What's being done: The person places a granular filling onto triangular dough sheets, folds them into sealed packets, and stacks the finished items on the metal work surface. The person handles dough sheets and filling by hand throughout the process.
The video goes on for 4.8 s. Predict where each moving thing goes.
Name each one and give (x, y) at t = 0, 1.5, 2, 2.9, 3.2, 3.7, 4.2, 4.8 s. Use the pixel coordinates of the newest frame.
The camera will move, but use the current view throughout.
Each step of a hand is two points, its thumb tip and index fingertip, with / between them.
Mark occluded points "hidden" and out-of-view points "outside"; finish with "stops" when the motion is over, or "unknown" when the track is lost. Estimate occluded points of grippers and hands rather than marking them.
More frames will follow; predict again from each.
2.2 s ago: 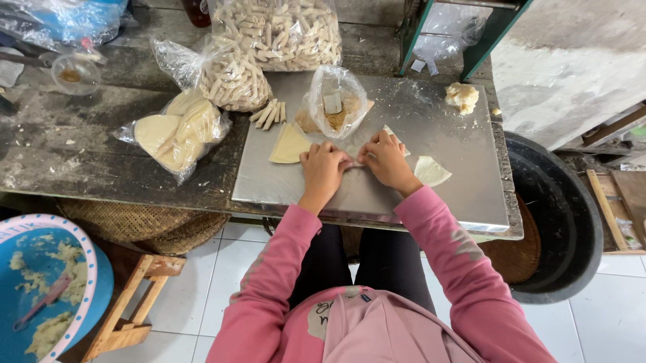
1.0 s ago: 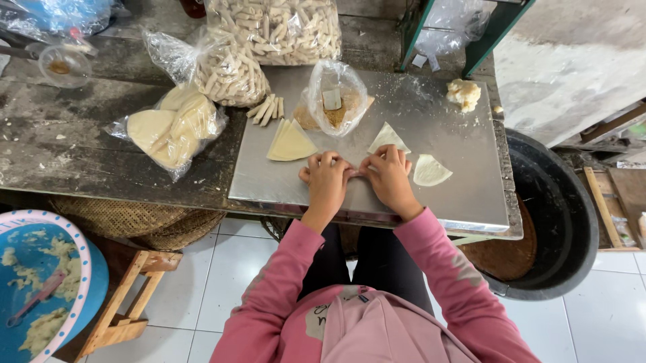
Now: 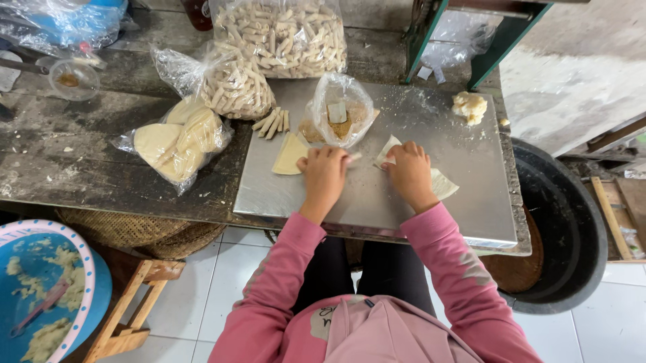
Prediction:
small rolled dough packet: (351, 158) (285, 118) stops
triangular dough wrapper: (390, 153) (361, 165) (361, 161) (364, 167) (368, 168) (368, 169) (372, 171) (374, 172)
small flat plastic scoop: (337, 112) (331, 98) (335, 111) (364, 157) (378, 164) (329, 114) stops
left hand: (348, 158)/(345, 157) (352, 168)/(347, 167) (349, 170)/(347, 166) (353, 173)/(349, 166) (353, 173)/(349, 167) (358, 175)/(357, 169) (364, 176)/(361, 178) (365, 185)/(363, 180)
right hand: (384, 166)/(389, 157) (331, 93)/(332, 87) (340, 106)/(342, 103) (372, 158)/(374, 156) (385, 159)/(387, 160) (359, 101)/(365, 101) (387, 178)/(395, 173) (384, 177)/(392, 173)

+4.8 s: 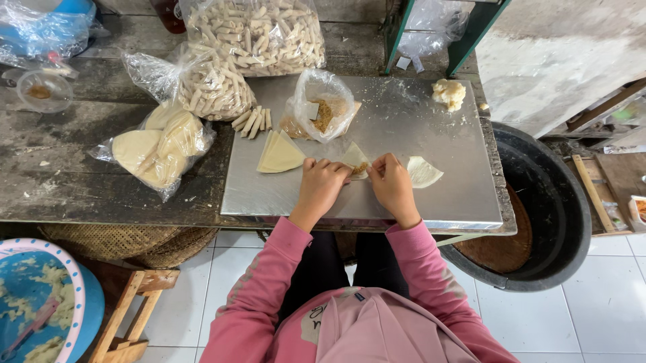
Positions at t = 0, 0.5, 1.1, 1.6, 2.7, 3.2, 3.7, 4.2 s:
triangular dough wrapper: (356, 164) (354, 163) (351, 160) (351, 159) (351, 168) (354, 173) (356, 164) (264, 115)
triangular dough wrapper: (422, 173) (422, 173) (422, 173) (422, 173) (422, 173) (422, 173) (422, 173) (408, 163)
left hand: (350, 178)/(348, 174) (345, 176)/(347, 174) (347, 166)/(346, 166) (349, 161)/(346, 161) (346, 165)/(343, 164) (348, 171)/(345, 170) (350, 157)/(349, 155) (255, 107)/(249, 110)
right hand: (368, 169)/(376, 165) (357, 179)/(353, 168) (357, 169)/(361, 164) (354, 161)/(359, 159) (359, 166)/(360, 164) (361, 167)/(363, 166) (382, 142)/(386, 140) (404, 171)/(407, 170)

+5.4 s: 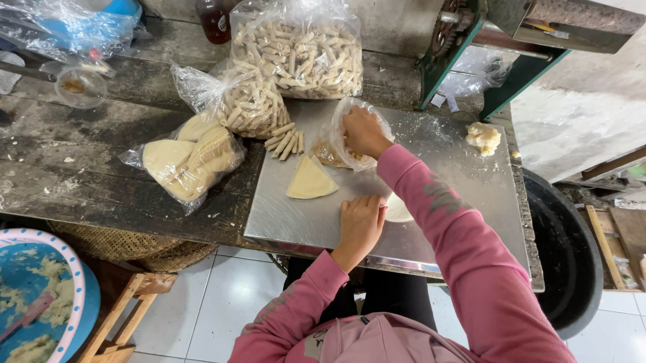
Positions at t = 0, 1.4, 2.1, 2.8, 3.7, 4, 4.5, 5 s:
triangular dough wrapper: (398, 208) (400, 205) (406, 209) (409, 216) (411, 227) (413, 227) (418, 225) (419, 219)
small flat plastic scoop: hidden (354, 149) (398, 194) (393, 213) (396, 160) (372, 149) stops
left hand: (386, 207)/(382, 205) (386, 207)/(383, 202) (387, 212)/(383, 210) (385, 217)/(383, 208) (391, 217)/(390, 214) (392, 224)/(394, 220) (397, 226)/(399, 225) (401, 236)/(398, 228)
right hand: (348, 142)/(347, 131) (351, 140)/(353, 135) (398, 187)/(399, 183) (408, 220)/(403, 213) (405, 156)/(413, 153) (401, 162)/(405, 153) (421, 231)/(426, 228) (413, 231)/(410, 222)

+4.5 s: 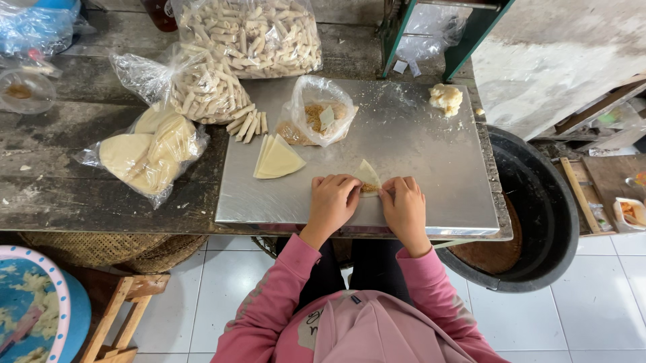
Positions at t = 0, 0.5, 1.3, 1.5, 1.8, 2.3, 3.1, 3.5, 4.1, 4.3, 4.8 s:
triangular dough wrapper: (368, 180) (365, 175) (365, 173) (363, 177) (363, 176) (363, 177) (365, 179) (365, 176) (289, 124) (257, 119) (270, 123)
stack of triangular dough sheets: (277, 159) (277, 159) (277, 159) (277, 159) (277, 159) (277, 159) (277, 159) (277, 159) (277, 159) (277, 159) (294, 161)
left hand: (358, 189)/(358, 187) (363, 198)/(359, 190) (359, 180)/(359, 180) (359, 176)/(357, 173) (359, 185)/(357, 182) (364, 181)/(358, 177) (360, 178)/(360, 176) (359, 167)/(353, 158) (287, 128)/(282, 129) (261, 120)/(240, 107) (288, 160)/(276, 147)
right hand: (382, 191)/(387, 187) (373, 191)/(369, 183) (367, 181)/(367, 180) (364, 181)/(369, 176) (369, 190)/(372, 182) (375, 175)/(371, 173) (372, 177)/(372, 173) (371, 167)/(378, 158) (392, 162)/(394, 162) (381, 162)/(382, 160) (346, 189)/(351, 181)

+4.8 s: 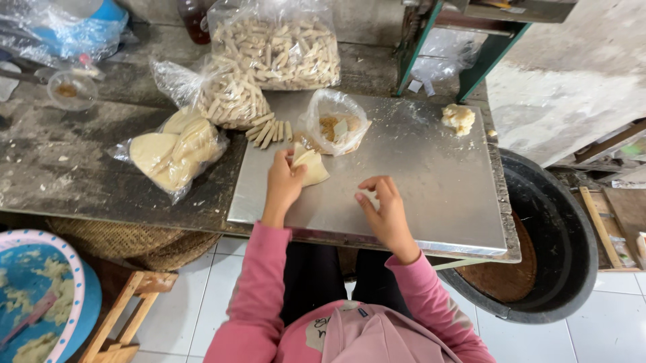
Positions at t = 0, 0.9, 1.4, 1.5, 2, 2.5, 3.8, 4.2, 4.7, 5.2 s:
stack of triangular dough sheets: (310, 166) (402, 131) (408, 123) (405, 123) (397, 106) (398, 102) stops
thin triangular dough sheet: hidden hidden hidden hidden (429, 99) (418, 109) (423, 95) stops
left hand: (305, 164)/(295, 152) (393, 135)/(400, 137) (389, 136)/(401, 135) (392, 144)/(402, 136) (385, 134)/(390, 121) (383, 129)/(389, 117) (391, 134)/(400, 124) (400, 141)/(402, 128) (400, 139)/(402, 125) (401, 136)/(398, 129)
right hand: (358, 195)/(363, 188) (407, 143)/(406, 137) (406, 156)/(405, 133) (408, 144)/(406, 134) (431, 122)/(422, 108) (410, 135)/(407, 128) (409, 133)/(406, 129) (406, 134)/(404, 129) stops

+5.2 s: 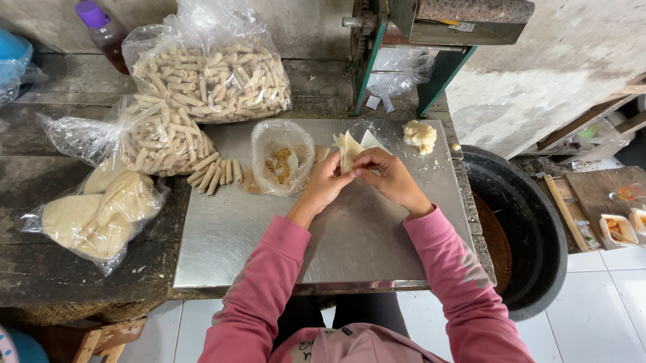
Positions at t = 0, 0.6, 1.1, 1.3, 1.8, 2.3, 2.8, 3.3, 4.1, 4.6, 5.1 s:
stack of triangular dough sheets: (348, 152) (352, 152) (352, 150) (349, 151) (352, 157) (336, 142) (339, 143) (341, 145) (351, 161) (333, 150) (337, 150)
left hand: (358, 172)/(354, 163) (359, 174)/(358, 159) (353, 172)/(357, 152) (351, 171)/(355, 154) (345, 167)/(349, 150) (329, 156)/(329, 139) (332, 156)/(333, 138) (337, 159)/(337, 141) (347, 167)/(351, 152) (333, 158)/(332, 146) (334, 158)/(336, 145)
right hand: (358, 173)/(355, 168) (360, 171)/(358, 168) (361, 169)/(359, 165) (356, 171)/(358, 163) (393, 145)/(390, 141) (383, 142)/(381, 142) (370, 166)/(363, 161) (363, 166)/(362, 157) (380, 154)/(375, 153) (378, 166)/(369, 162) (365, 171)/(368, 163)

